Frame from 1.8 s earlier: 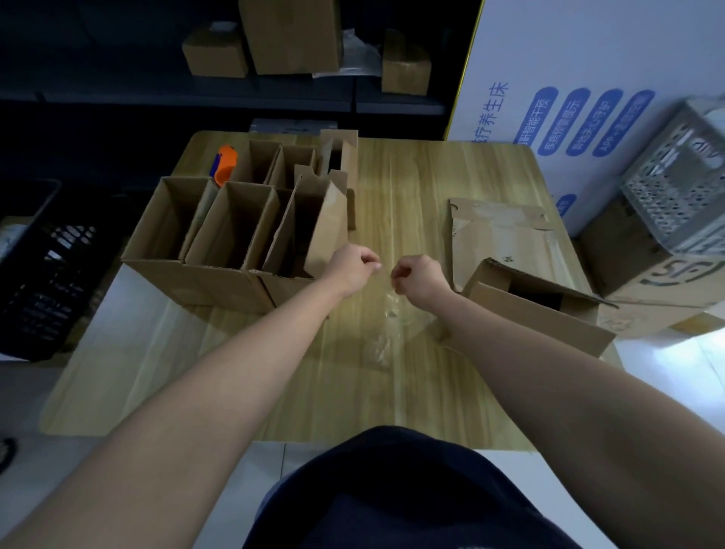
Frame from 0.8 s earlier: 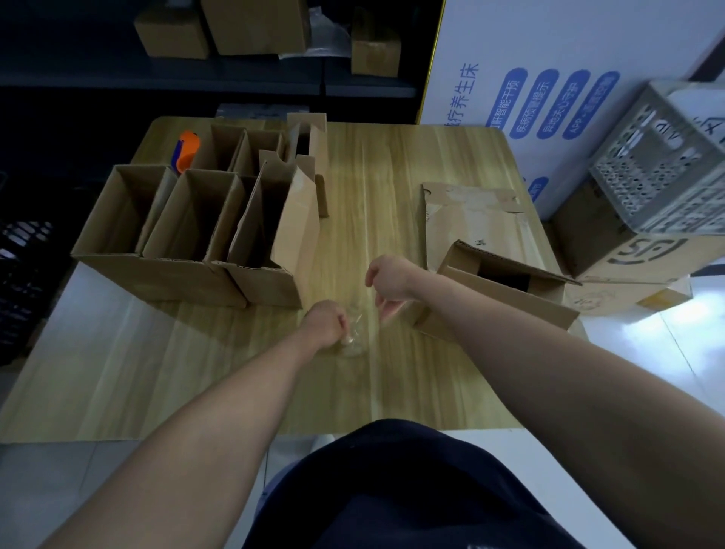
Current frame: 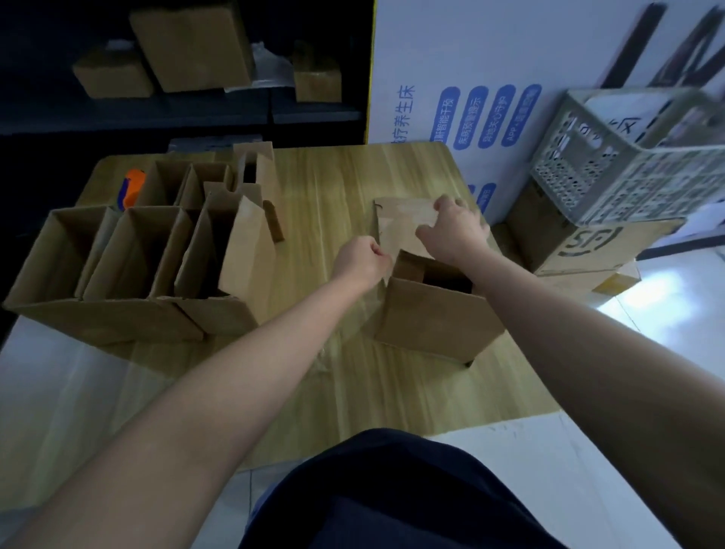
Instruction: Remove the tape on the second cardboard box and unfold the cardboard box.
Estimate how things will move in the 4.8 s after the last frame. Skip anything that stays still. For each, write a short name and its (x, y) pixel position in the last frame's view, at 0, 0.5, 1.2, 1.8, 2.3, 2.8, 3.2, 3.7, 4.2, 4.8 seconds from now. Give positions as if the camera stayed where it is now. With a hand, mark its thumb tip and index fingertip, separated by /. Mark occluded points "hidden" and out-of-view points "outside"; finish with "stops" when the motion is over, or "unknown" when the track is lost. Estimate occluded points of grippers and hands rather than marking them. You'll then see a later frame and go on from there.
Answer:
brown cardboard box: (436, 308) (447, 304) (438, 295) (407, 281) (404, 245) (416, 256) (441, 280) (454, 317) (458, 309) (460, 341)
flattened cardboard box with tape marks: (408, 223) (408, 223) (408, 223) (408, 223) (408, 223) (408, 223) (408, 223) (408, 223) (441, 223) (421, 225)
left hand: (391, 254)/(383, 262) (426, 279)/(406, 249) (417, 280)/(387, 231) (346, 214)/(343, 212) (327, 198)/(338, 190) (378, 252)/(359, 256) (403, 270)/(387, 263) (406, 333)/(385, 328) (403, 326)/(396, 327) (402, 350)/(393, 352)
right hand: (424, 228)/(438, 205) (453, 279)/(514, 241) (480, 268)/(477, 264) (430, 227)/(443, 251) (444, 220)/(458, 245) (467, 249)/(483, 241) (475, 291)/(482, 300) (502, 346)/(508, 351) (501, 324)/(506, 327) (493, 346)/(510, 360)

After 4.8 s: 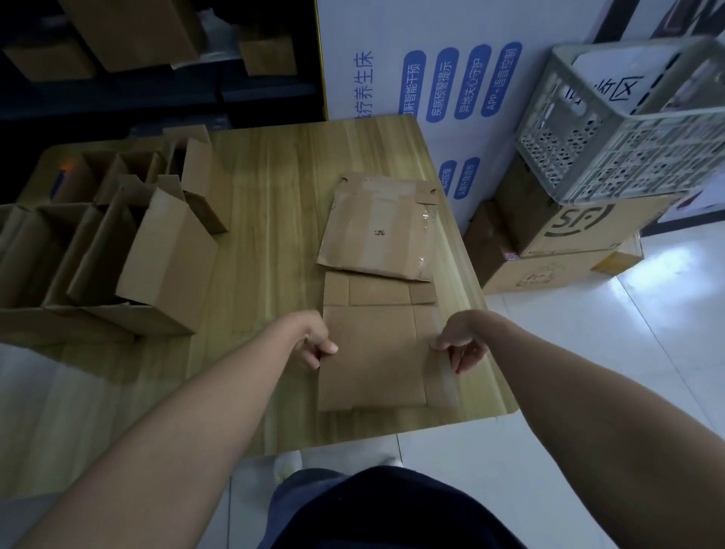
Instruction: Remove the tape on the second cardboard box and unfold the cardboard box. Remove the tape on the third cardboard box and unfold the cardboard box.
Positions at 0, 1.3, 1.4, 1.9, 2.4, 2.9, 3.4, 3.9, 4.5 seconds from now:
brown cardboard box: (383, 345) (305, 386) stops
brown cardboard box: (145, 263) (153, 256) (152, 254) (140, 262) (187, 184) (331, 245) (383, 295) (385, 298) (384, 302)
left hand: (334, 351)/(325, 353) (108, 261)/(112, 243) (73, 274)/(76, 256) (44, 254)/(49, 236) (152, 230)/(74, 139) (307, 268)/(296, 168) (357, 296)/(349, 237) (362, 266)/(353, 260) (364, 269)/(361, 268)
right hand: (435, 345)/(451, 361) (149, 280)/(126, 240) (125, 301)/(96, 260) (100, 262)/(112, 262) (185, 128)/(193, 129) (321, 232)/(363, 143) (379, 304)/(408, 213) (383, 304)/(407, 214) (381, 312)/(405, 221)

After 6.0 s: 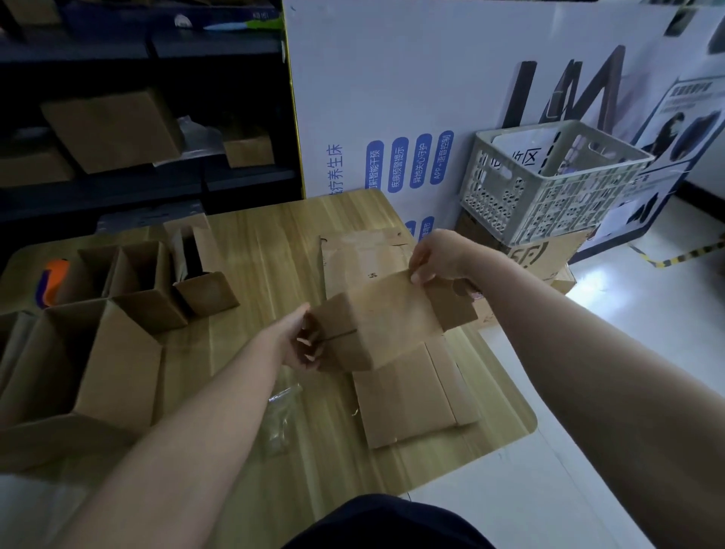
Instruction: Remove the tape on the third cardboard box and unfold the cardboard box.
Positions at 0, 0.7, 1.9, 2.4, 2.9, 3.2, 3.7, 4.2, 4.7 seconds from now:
brown cardboard box: (387, 319) (364, 306) (361, 307) (365, 306) (364, 310) (370, 301) (397, 300) (422, 301) (428, 323)
strip of clear tape: hidden hidden hidden hidden (311, 311) (324, 300) (312, 291) (373, 274) (374, 280)
left hand: (322, 312)/(315, 331) (327, 286)/(321, 273) (319, 287)/(321, 290) (322, 289)/(325, 295) (294, 313)/(287, 309) (307, 303)/(302, 297) (303, 283)/(312, 288) (372, 271)/(374, 282) (368, 272)/(377, 280)
right hand: (412, 281)/(407, 269) (354, 291)/(355, 251) (345, 299)/(342, 252) (356, 298)/(349, 252) (363, 298)/(351, 252) (355, 331)/(335, 250) (398, 300)/(389, 241) (422, 299)/(428, 242) (402, 343)/(408, 255)

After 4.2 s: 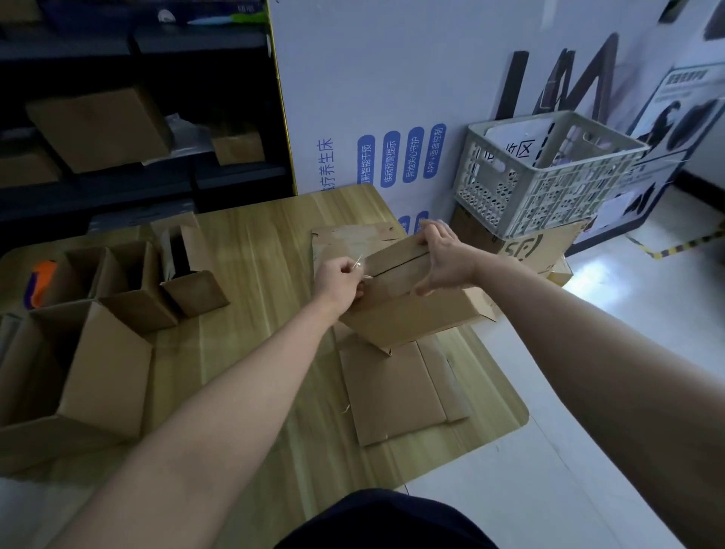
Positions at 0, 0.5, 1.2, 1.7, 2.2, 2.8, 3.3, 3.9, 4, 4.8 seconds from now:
brown cardboard box: (410, 297) (416, 318) (395, 319) (393, 346) (414, 321) (371, 305) (343, 321) (351, 319) (351, 316) (352, 326)
strip of clear tape: (360, 269) (360, 276) (327, 290) (345, 314) (270, 315) (277, 400) hidden hidden hidden hidden
left hand: (359, 266)/(362, 278) (354, 268)/(363, 276) (318, 287)/(322, 285) (357, 325)/(340, 315) (268, 314)/(267, 307) (267, 404)/(274, 401) (285, 303)/(276, 306) (300, 308)/(289, 305) (301, 307)/(294, 308) (324, 349)/(299, 332)
right hand: (409, 294)/(415, 236) (390, 339)/(396, 250) (367, 340)/(362, 267) (367, 366)/(362, 293) (386, 330)/(383, 259) (343, 329)/(334, 254) (322, 350)/(300, 273) (365, 280)/(383, 285) (363, 274)/(385, 281) (360, 272)/(388, 278)

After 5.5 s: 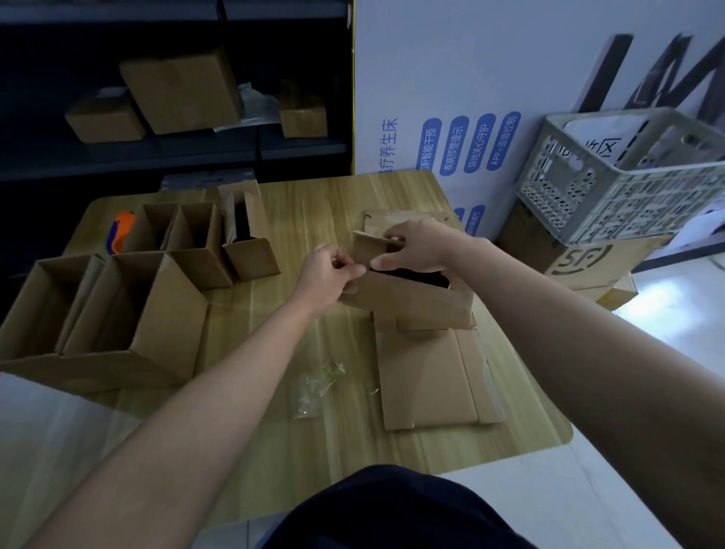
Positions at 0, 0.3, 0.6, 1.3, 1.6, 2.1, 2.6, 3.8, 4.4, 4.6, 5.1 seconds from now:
brown cardboard box: (408, 285) (408, 290) (398, 292) (390, 302) (385, 285) (385, 245) (384, 246) (400, 293) (402, 305) stops
left hand: (364, 265)/(351, 269) (363, 257)/(350, 255) (356, 258)/(345, 263) (342, 257)/(343, 264) (337, 252)/(342, 257) (330, 247)/(321, 248) (329, 249)/(324, 253) (353, 272)/(339, 263) (363, 301)/(365, 285) (360, 296)/(363, 287) (361, 281)/(359, 290)
right hand: (372, 261)/(388, 238) (380, 237)/(385, 243) (373, 242)/(375, 244) (375, 238)/(382, 253) (367, 234)/(370, 240) (370, 248)/(367, 226) (368, 252)/(363, 226) (381, 247)/(406, 226) (401, 274)/(422, 231) (390, 290)/(407, 235) (386, 304)/(402, 238)

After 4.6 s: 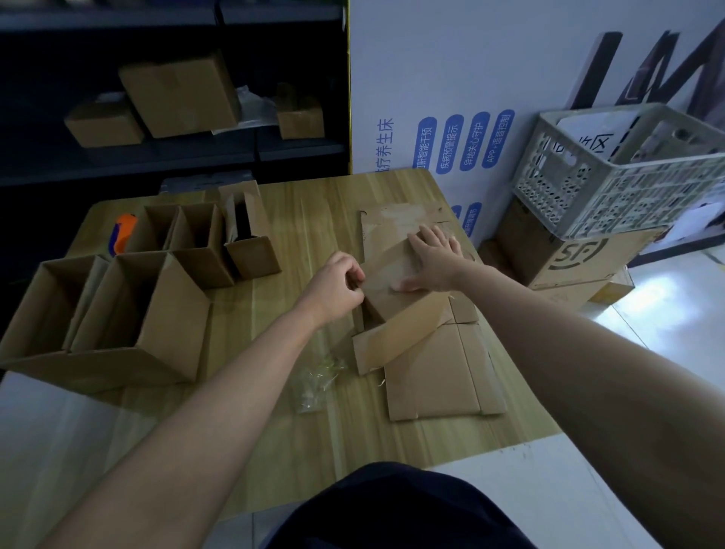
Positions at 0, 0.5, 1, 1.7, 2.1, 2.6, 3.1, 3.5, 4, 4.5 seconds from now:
strip of clear tape: hidden hidden hidden hidden hidden (378, 276) (391, 268) (406, 265) (366, 254) (328, 326)
left hand: (361, 289)/(363, 280) (362, 275)/(359, 284) (357, 281)/(355, 285) (365, 281)/(365, 282) (369, 274)/(363, 282) (373, 279)/(368, 278) (375, 264)/(371, 271) (408, 262)/(389, 242) (363, 245)/(361, 241) (323, 303)/(322, 303)
right hand: (390, 283)/(406, 230) (386, 297)/(401, 233) (394, 289)/(410, 227) (397, 288)/(424, 227) (397, 287)/(424, 225) (397, 287)/(422, 225) (397, 288)/(423, 226) (398, 290)/(423, 226) (401, 287)/(421, 229) (399, 289)/(418, 230)

